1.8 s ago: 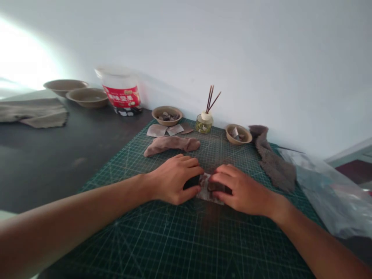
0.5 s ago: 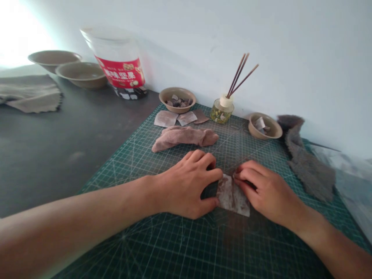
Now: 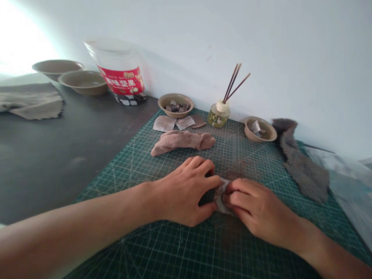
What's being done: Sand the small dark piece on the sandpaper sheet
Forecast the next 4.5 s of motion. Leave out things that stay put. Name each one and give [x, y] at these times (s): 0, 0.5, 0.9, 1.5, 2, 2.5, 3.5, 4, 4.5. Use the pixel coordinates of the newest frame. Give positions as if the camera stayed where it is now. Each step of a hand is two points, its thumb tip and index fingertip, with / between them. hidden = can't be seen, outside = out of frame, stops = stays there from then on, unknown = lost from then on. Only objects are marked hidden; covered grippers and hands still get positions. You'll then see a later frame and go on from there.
small dark piece: [224, 198] [233, 189] [233, 204] [234, 196] [228, 190] [234, 204] [220, 203] [233, 197] [228, 179]
right hand: [235, 195]/[234, 204] [234, 195]/[235, 203] [235, 202]/[236, 212] [234, 200]/[235, 209] [238, 194]/[238, 201] [236, 207]/[241, 217] [231, 200]/[230, 208] [233, 202]/[236, 211] [233, 189]/[234, 195]

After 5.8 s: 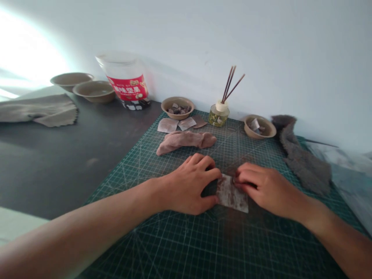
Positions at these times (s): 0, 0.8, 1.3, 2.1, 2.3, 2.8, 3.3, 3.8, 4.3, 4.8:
small dark piece: [235, 181] [228, 191] [237, 187] [230, 181] [229, 202] [237, 176] [226, 199] [239, 188] [230, 183] [226, 194]
right hand: [237, 189]/[237, 196] [238, 191]/[239, 196] [239, 191]/[240, 199] [241, 187]/[238, 194] [237, 197]/[238, 206] [242, 187]/[243, 193] [236, 196]/[237, 202] [239, 195]/[242, 203] [236, 188]/[239, 195] [233, 193]/[235, 199]

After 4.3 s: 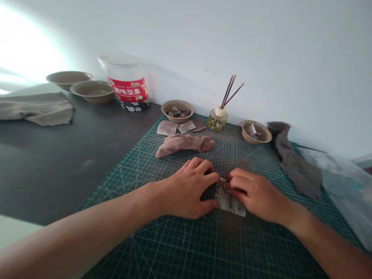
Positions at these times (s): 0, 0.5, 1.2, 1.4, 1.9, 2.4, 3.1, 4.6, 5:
small dark piece: [227, 186] [223, 197] [232, 178] [224, 197] [236, 199] [229, 178] [236, 190] [233, 180] [230, 185]
right hand: [233, 191]/[236, 197] [230, 196]/[233, 202] [235, 189]/[236, 195] [232, 196]/[235, 202] [236, 200]/[239, 207] [233, 188]/[233, 194] [240, 197]/[237, 199] [236, 189]/[238, 195] [232, 190]/[235, 196]

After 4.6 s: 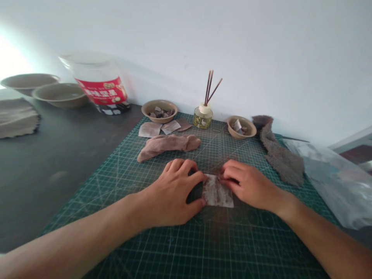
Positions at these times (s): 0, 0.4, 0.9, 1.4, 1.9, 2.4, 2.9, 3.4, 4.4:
small dark piece: [220, 178] [217, 183] [208, 198] [217, 176] [213, 201] [219, 176] [208, 197] [220, 180] [217, 184]
right hand: [224, 187]/[226, 193] [219, 188]/[223, 194] [213, 199]/[216, 203] [219, 184]/[220, 189] [219, 198]/[220, 204] [221, 187]/[221, 192] [217, 195]/[217, 201] [221, 187]/[223, 193] [219, 188]/[219, 193]

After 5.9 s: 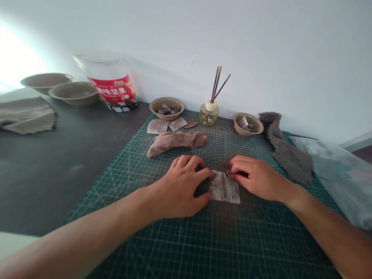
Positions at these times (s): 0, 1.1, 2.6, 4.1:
small dark piece: [228, 173] [218, 193] [236, 168] [241, 169]
left hand: [209, 196]/[215, 177] [208, 196]/[214, 179] [239, 172]/[240, 165] [241, 175]/[239, 169]
right hand: [228, 181]/[230, 188] [227, 191]/[228, 197] [244, 165]/[241, 164] [242, 170]/[236, 172]

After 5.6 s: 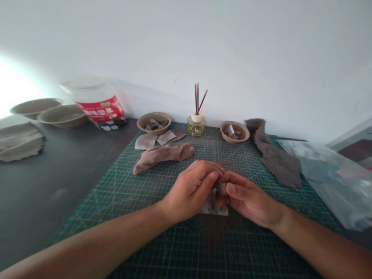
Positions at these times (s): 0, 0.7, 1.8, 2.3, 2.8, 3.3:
small dark piece: [221, 184] [223, 177] [224, 180] [225, 183] [227, 182] [225, 179]
left hand: [215, 175]/[222, 177] [210, 174]/[215, 175] [217, 182]/[224, 176] [225, 193]/[228, 182] [226, 188]/[222, 188] [228, 186]/[224, 175]
right hand: [229, 188]/[217, 183] [231, 179]/[226, 170] [229, 181]/[228, 177] [229, 183]/[229, 182] [231, 184]/[228, 179] [231, 182]/[228, 173]

